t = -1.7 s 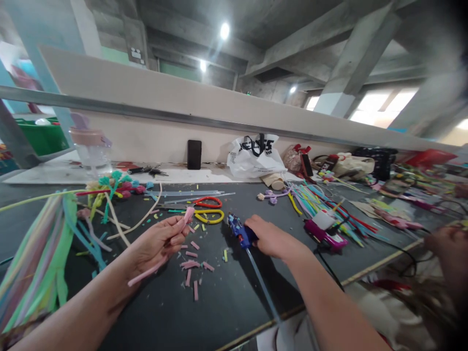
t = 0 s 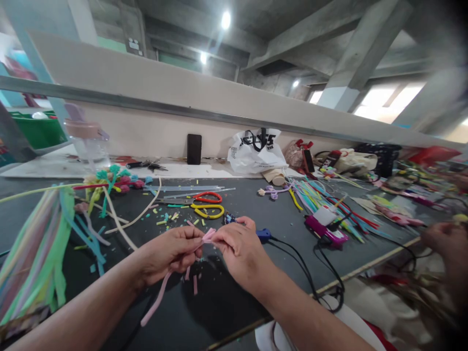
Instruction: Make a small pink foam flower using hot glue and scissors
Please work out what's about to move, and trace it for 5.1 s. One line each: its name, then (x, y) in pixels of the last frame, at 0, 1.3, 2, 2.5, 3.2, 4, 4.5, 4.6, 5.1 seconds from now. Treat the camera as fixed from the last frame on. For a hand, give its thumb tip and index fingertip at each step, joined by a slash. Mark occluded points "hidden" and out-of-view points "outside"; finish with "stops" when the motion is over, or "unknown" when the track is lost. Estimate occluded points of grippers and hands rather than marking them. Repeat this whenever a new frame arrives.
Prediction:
pink foam flower with long stem: (175, 265) (171, 273) (175, 271) (174, 274) (179, 270) (186, 262) (181, 269) (181, 270) (181, 265)
left hand: (207, 239)/(204, 246) (212, 245)/(207, 255) (212, 239)/(203, 256) (213, 243)/(208, 255) (215, 243)/(206, 260) (222, 234)/(216, 249) (218, 247)/(208, 256) (218, 247)/(209, 256) (216, 236)/(210, 247)
right hand: (214, 239)/(211, 244) (218, 243)/(211, 248) (213, 239)/(210, 232) (214, 243)/(210, 241) (218, 245)/(214, 245) (226, 240)/(223, 232) (221, 244)/(217, 239) (220, 244)/(217, 239) (222, 237)/(217, 229)

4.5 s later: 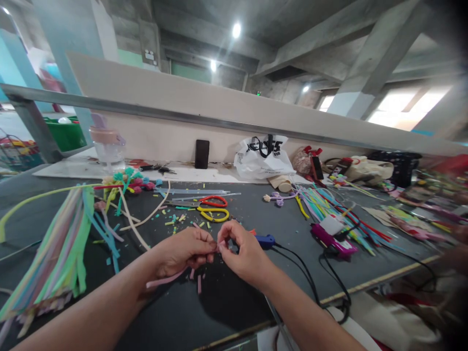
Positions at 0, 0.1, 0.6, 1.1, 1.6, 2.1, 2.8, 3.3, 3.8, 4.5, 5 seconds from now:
pink foam flower with long stem: (186, 267) (187, 268) (187, 263) (187, 266) (186, 266) (174, 249) stops
blue hot glue gun: (260, 239) (260, 239) (260, 239) (260, 239) (260, 239) (260, 239) (260, 239) (243, 238) (240, 234) (240, 240) (247, 225)
bent pink foam piece: hidden hidden hidden hidden hidden hidden (197, 262) (208, 254) (221, 247) (214, 287) (214, 287)
left hand: (222, 249)/(212, 256) (221, 248)/(213, 256) (221, 238)/(214, 248) (219, 244)/(215, 248) (221, 240)/(215, 252) (201, 217)/(202, 223) stops
right hand: (224, 246)/(221, 241) (224, 246)/(221, 241) (226, 240)/(221, 232) (222, 242)/(216, 239) (225, 234)/(221, 226) (224, 239)/(218, 236) (199, 266)/(201, 266) (259, 247)/(243, 233) (225, 248)/(230, 250) (245, 249)/(223, 236) (257, 234)/(247, 211)

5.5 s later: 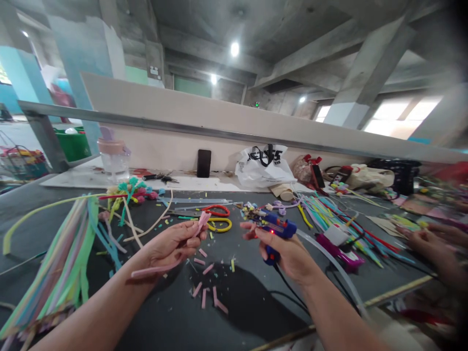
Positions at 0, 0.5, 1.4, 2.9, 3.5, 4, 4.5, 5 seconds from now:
pink foam flower with long stem: (178, 258) (180, 262) (180, 263) (179, 259) (177, 258) (178, 261) (183, 266) (188, 273)
blue hot glue gun: (275, 226) (251, 246) (245, 249) (248, 235) (249, 249) (275, 254) stops
small pink foam petal piece: (208, 269) (208, 269) (208, 269) (208, 269) (208, 269) (208, 268) (225, 243) (224, 244)
left hand: (201, 226)/(204, 229) (204, 229)/(207, 231) (205, 231)/(208, 232) (203, 228)/(203, 228) (200, 227)/(201, 228) (204, 233)/(204, 235) (209, 238)/(208, 242) (215, 250)/(212, 251)
right hand: (257, 231)/(249, 228) (232, 254)/(239, 254) (227, 258)/(239, 259) (245, 244)/(250, 237) (264, 265)/(257, 244) (215, 266)/(209, 265) (229, 242)/(228, 249) (228, 240)/(223, 246)

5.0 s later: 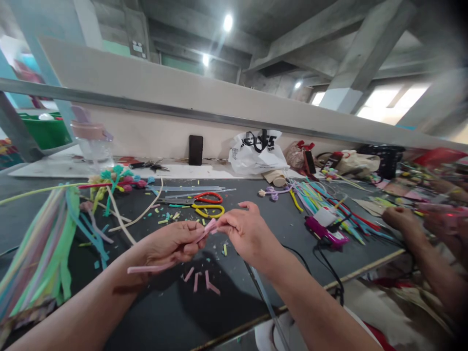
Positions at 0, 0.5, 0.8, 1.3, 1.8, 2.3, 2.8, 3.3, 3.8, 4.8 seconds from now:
pink foam flower with long stem: (178, 259) (176, 262) (176, 262) (176, 264) (175, 267) (176, 265) (176, 267) (176, 268) (175, 261) (180, 271)
left hand: (206, 235)/(203, 236) (210, 232)/(202, 242) (211, 233)/(202, 244) (212, 236)/(204, 243) (212, 236)/(206, 244) (214, 233)/(207, 245) (214, 236)/(207, 247) (211, 241)/(206, 250) (203, 233)/(208, 244) (206, 228)/(211, 241)
right hand: (219, 224)/(214, 230) (216, 224)/(212, 232) (215, 227)/(213, 234) (216, 228)/(215, 235) (215, 231)/(216, 237) (217, 224)/(211, 218) (213, 235)/(208, 234) (216, 239)/(209, 238) (214, 228)/(208, 230) (220, 243)/(212, 234)

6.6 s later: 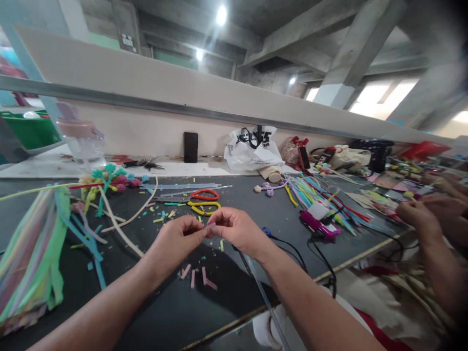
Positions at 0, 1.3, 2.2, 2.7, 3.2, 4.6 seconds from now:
pink foam flower with long stem: (205, 231) (206, 228) (190, 232) (182, 224) stops
blue hot glue gun: (238, 246) (238, 246) (238, 246) (238, 246) (237, 229) (227, 222)
left hand: (213, 229)/(206, 236) (211, 231)/(208, 237) (198, 224)/(198, 222) (186, 215)/(190, 211) (189, 216)/(191, 213) (195, 215)/(194, 214)
right hand: (207, 230)/(209, 226) (211, 229)/(204, 215) (222, 222)/(214, 221) (220, 231)/(212, 232) (241, 230)/(239, 228) (220, 231)/(223, 229)

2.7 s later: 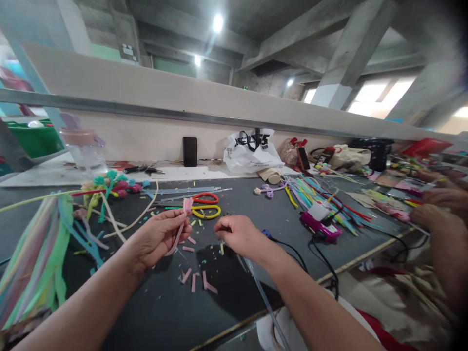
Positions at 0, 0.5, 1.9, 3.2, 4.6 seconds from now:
blue hot glue gun: (241, 249) (236, 232) (226, 225) (223, 226) (232, 221)
left hand: (186, 219)/(189, 215) (188, 220)/(191, 217) (195, 219)/(193, 218) (192, 226)/(194, 221) (195, 223)/(192, 222)
right hand: (219, 234)/(212, 236) (241, 232)/(239, 231) (219, 235)/(222, 232) (217, 238)/(224, 239) (227, 247)/(221, 252)

